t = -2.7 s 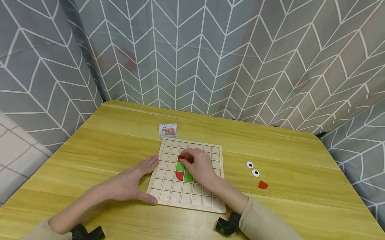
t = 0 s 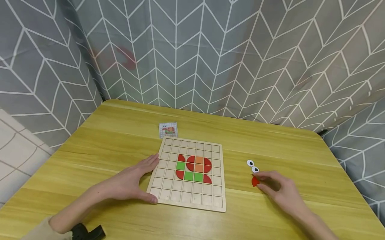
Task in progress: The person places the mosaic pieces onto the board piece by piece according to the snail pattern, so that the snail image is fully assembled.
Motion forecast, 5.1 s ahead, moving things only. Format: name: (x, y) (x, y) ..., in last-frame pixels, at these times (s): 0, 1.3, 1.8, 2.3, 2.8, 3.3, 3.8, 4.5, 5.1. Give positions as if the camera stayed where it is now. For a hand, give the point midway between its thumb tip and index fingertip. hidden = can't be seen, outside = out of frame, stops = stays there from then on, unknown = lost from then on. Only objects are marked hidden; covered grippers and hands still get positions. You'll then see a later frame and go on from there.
red quarter-circle mosaic piece: (255, 181) (221, 161) (183, 155) (171, 155) stops
right hand: (256, 183) (224, 163) (184, 156) (172, 155) (172, 156) (172, 156) (172, 157) (204, 158) (252, 167)

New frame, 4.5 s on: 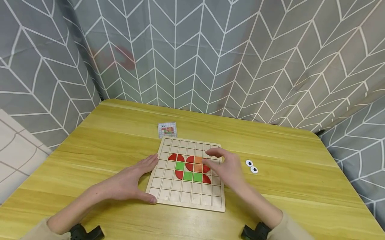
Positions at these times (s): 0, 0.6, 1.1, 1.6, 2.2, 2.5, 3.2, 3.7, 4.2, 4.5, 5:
white round eye piece: (254, 170) (253, 169) (252, 170) (252, 170) (252, 170) (248, 166) (202, 153) (181, 150) stops
right hand: (203, 158) (251, 167) (251, 171) (252, 171) (252, 171) (248, 168) (201, 154) (180, 151) stops

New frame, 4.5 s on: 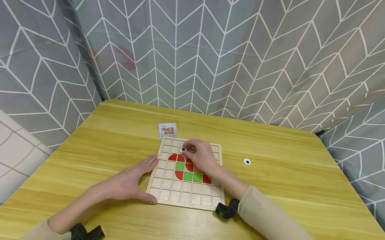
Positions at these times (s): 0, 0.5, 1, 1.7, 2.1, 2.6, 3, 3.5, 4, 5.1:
white round eye piece: (247, 161) (247, 161) (247, 161) (247, 161) (246, 162) (246, 162) (245, 163) (244, 163) (237, 156) (175, 147)
right hand: (181, 151) (180, 151) (197, 152) (243, 160) (246, 162) (245, 163) (245, 163) (244, 164) (237, 157) (172, 146)

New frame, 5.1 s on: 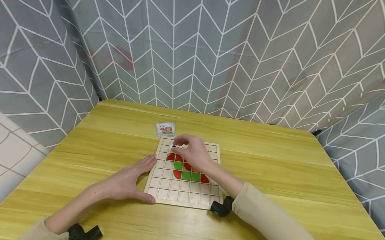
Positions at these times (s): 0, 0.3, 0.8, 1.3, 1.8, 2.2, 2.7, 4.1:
right hand: (170, 146) (169, 146) (168, 149) (169, 148) (187, 143) (222, 150) (264, 165) (270, 169)

